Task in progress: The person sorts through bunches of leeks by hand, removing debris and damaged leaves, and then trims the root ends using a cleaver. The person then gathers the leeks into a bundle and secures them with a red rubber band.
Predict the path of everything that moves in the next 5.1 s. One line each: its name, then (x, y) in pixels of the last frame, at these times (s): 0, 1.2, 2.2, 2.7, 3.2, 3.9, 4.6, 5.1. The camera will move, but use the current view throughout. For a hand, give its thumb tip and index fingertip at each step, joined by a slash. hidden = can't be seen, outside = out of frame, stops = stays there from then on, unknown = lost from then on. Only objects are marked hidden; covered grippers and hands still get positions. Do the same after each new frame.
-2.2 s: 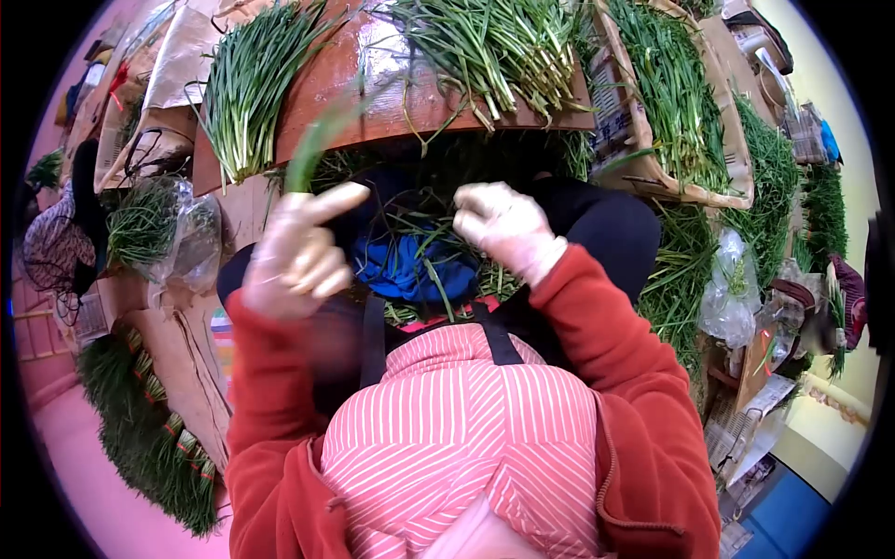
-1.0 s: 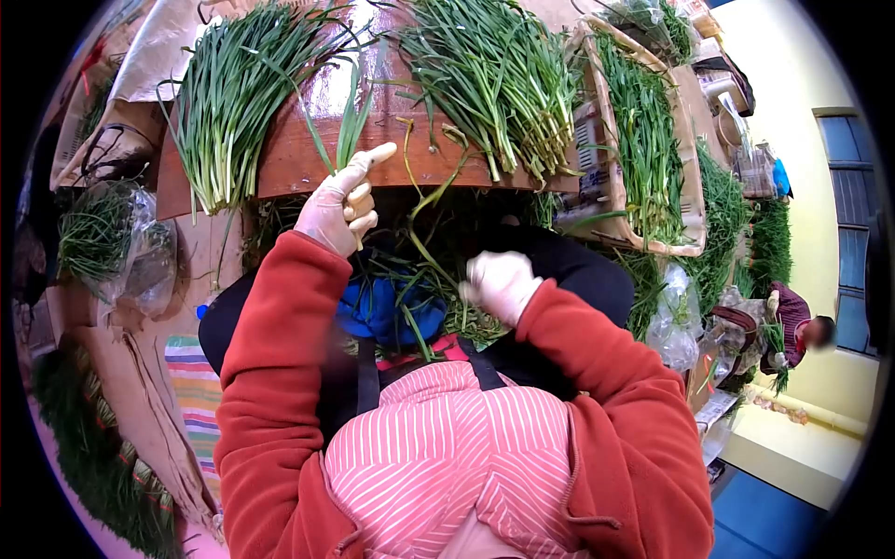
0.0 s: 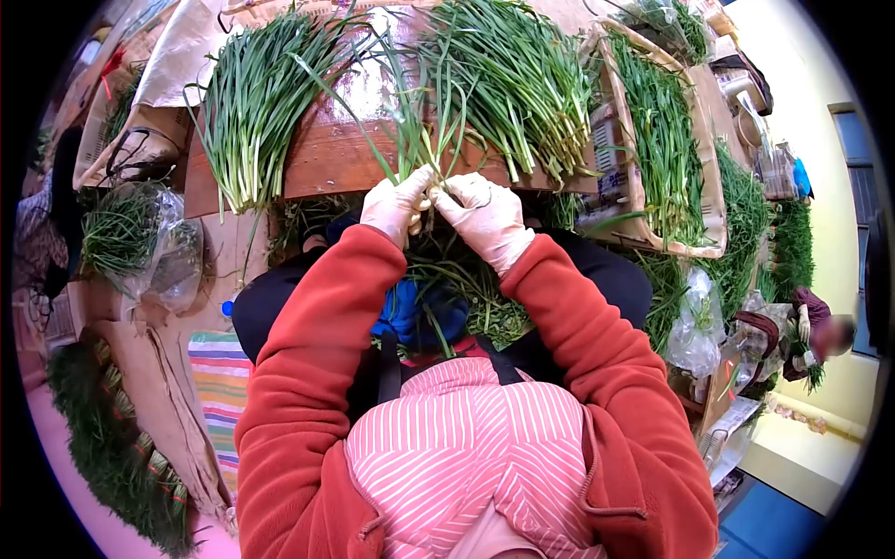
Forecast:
small bunch of green leeks: (407, 151) (431, 162) (415, 151) (417, 144) (484, 192) (493, 204) (487, 201) (441, 160)
left hand: (429, 168)/(430, 187) (438, 174)/(454, 191) (430, 171)/(442, 182) (418, 165)/(437, 168) (482, 220)/(503, 220) (503, 234)/(500, 238) (501, 231)/(493, 244) (467, 178)/(460, 179)
right hand: (436, 194)/(448, 197) (446, 207)/(441, 233) (463, 215)/(460, 231) (504, 230)/(496, 246) (495, 281)/(489, 295) (501, 258)/(500, 247) (494, 254)/(491, 249) (488, 245)/(481, 241)

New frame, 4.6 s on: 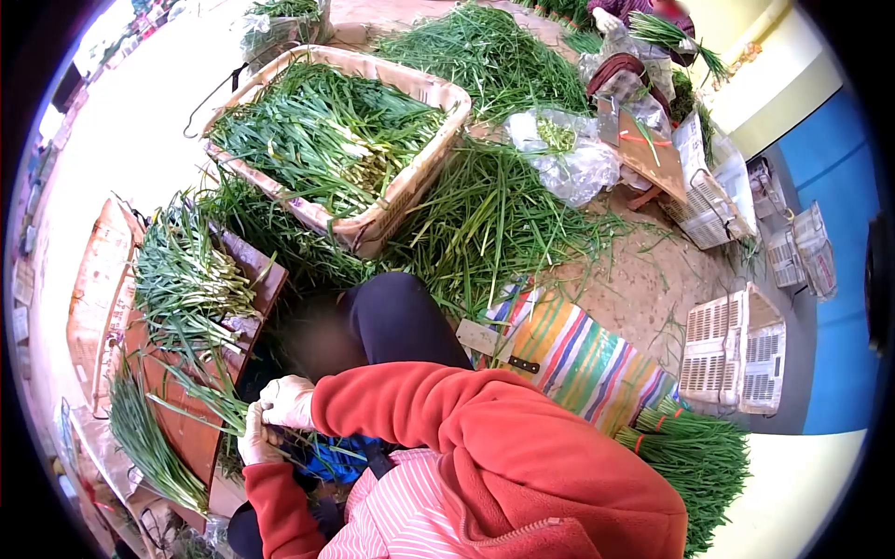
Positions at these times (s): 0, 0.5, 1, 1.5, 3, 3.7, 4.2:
small bunch of green leeks: (224, 405) (194, 412) (161, 422) (199, 412) (196, 423) (214, 420) (216, 425)
left hand: (253, 403)/(260, 413) (212, 401)/(219, 398) (182, 403)/(181, 387) (208, 407)/(218, 390) (202, 418)/(211, 401) (219, 422)/(232, 398) (227, 432)/(257, 404)
right hand: (266, 419)/(269, 412) (284, 395)/(283, 395) (286, 392)/(288, 390) (251, 390)/(262, 397) (239, 433)/(244, 408) (257, 444)/(278, 456) (259, 452)/(281, 460)

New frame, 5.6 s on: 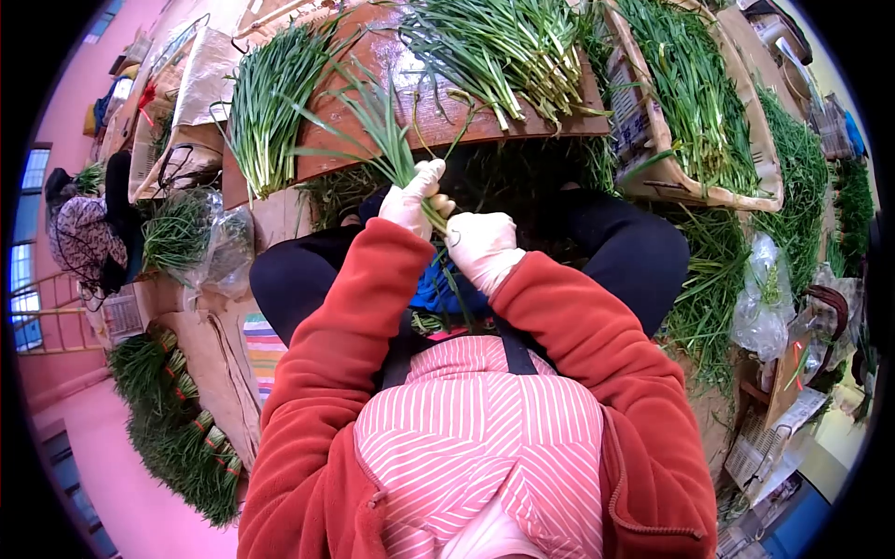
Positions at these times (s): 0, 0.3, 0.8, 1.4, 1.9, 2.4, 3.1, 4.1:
small bunch of green leeks: (393, 151) (298, 131) (270, 96) (382, 112) (204, 103) (258, 106) hidden hidden
left hand: (433, 161)/(436, 167) (328, 118)/(348, 94) (324, 85)/(332, 72) (407, 121)/(401, 114) (222, 118)/(227, 114) (260, 115)/(221, 113) (447, 115)/(440, 113) (346, 145)/(363, 143)
right hand: (448, 229)/(460, 237) (477, 215)/(488, 228) (479, 197)/(489, 206) (433, 199)/(444, 197) (443, 205)/(452, 211) (448, 198)/(452, 178) (506, 108)/(523, 112) (492, 136)/(513, 135)

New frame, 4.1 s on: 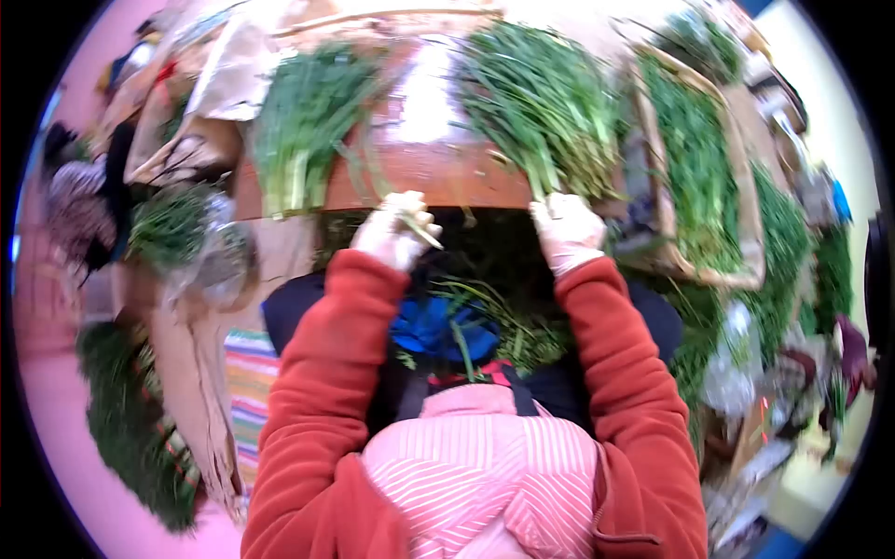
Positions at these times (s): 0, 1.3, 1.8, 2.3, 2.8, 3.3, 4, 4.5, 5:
thicker bunch of green leeks: (378, 182) (469, 225) (467, 224) (437, 245) (368, 210) (419, 213) (442, 226) (447, 228) (412, 197)
left hand: (399, 193)/(415, 194) (491, 256)/(501, 263) (476, 246)/(486, 253) (451, 272)/(453, 284) (395, 227)/(427, 216) (434, 235)/(459, 232) (455, 250)/(471, 252) (462, 264)/(473, 257) (442, 222)/(453, 212)
right hand: (532, 211)/(549, 212) (491, 279)/(487, 291) (514, 313)/(530, 311) (464, 358)/(476, 375) (500, 218)/(515, 224) (516, 188)/(532, 191) (460, 291)/(465, 301) (483, 264)/(496, 277) (526, 189)/(536, 197)

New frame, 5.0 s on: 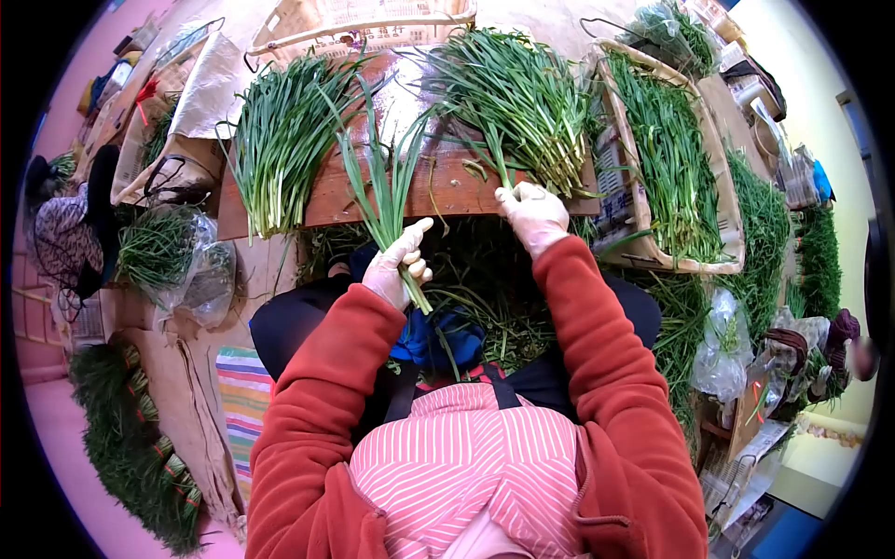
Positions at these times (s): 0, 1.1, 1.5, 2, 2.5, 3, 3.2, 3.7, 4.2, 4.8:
thicker bunch of green leeks: (387, 210) (412, 208) (296, 132) (419, 189) (414, 190) (395, 140) (367, 69) (340, 99) (385, 135) (374, 144)
left hand: (417, 232)/(429, 222) (413, 236)/(443, 234) (296, 172)/(336, 142) (436, 226)/(452, 221) (455, 244)/(465, 236) (424, 176)/(443, 163) (410, 111)/(419, 104) (369, 101)/(377, 97) (404, 127)/(415, 128) (410, 141)/(422, 144)
right hand: (498, 194)/(509, 201) (495, 323)/(511, 324) (493, 202)/(516, 197) (441, 270)/(457, 271) (425, 271)/(429, 272) (407, 288)/(402, 291) (433, 237)/(439, 248) (473, 187)/(467, 184) (445, 213)/(451, 206) (473, 210)/(468, 204)

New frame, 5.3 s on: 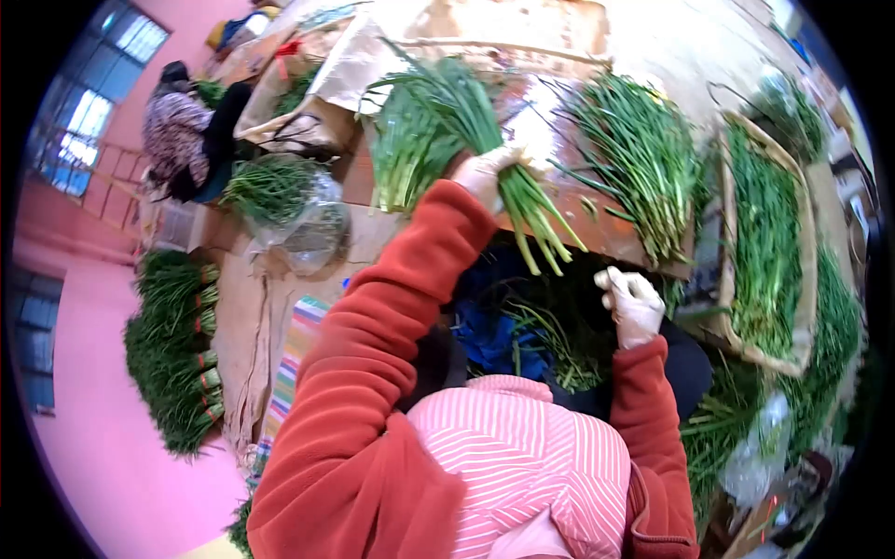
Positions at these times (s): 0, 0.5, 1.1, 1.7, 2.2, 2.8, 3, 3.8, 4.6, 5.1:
thicker bunch of green leeks: (487, 143) (489, 145) (559, 207) (562, 235) (560, 255) (561, 263) (555, 267) (542, 167) (568, 254) (563, 294)
left hand: (520, 142)/(528, 149) (523, 150)/(527, 154) (574, 202)/(581, 203) (578, 266)/(590, 270) (571, 312)/(579, 298) (561, 327)/(570, 313) (559, 305)/(569, 300) (550, 200)/(568, 192) (576, 294)/(581, 292) (542, 360)/(541, 342)
right hand: (613, 275)/(608, 284) (598, 297)/(600, 278) (542, 282)/(535, 285) (543, 312)/(533, 329) (559, 348)/(555, 359) (558, 233)/(561, 243) (574, 247)/(573, 252) (723, 543)/(726, 532) (623, 317)/(627, 299) (531, 317)/(526, 296)

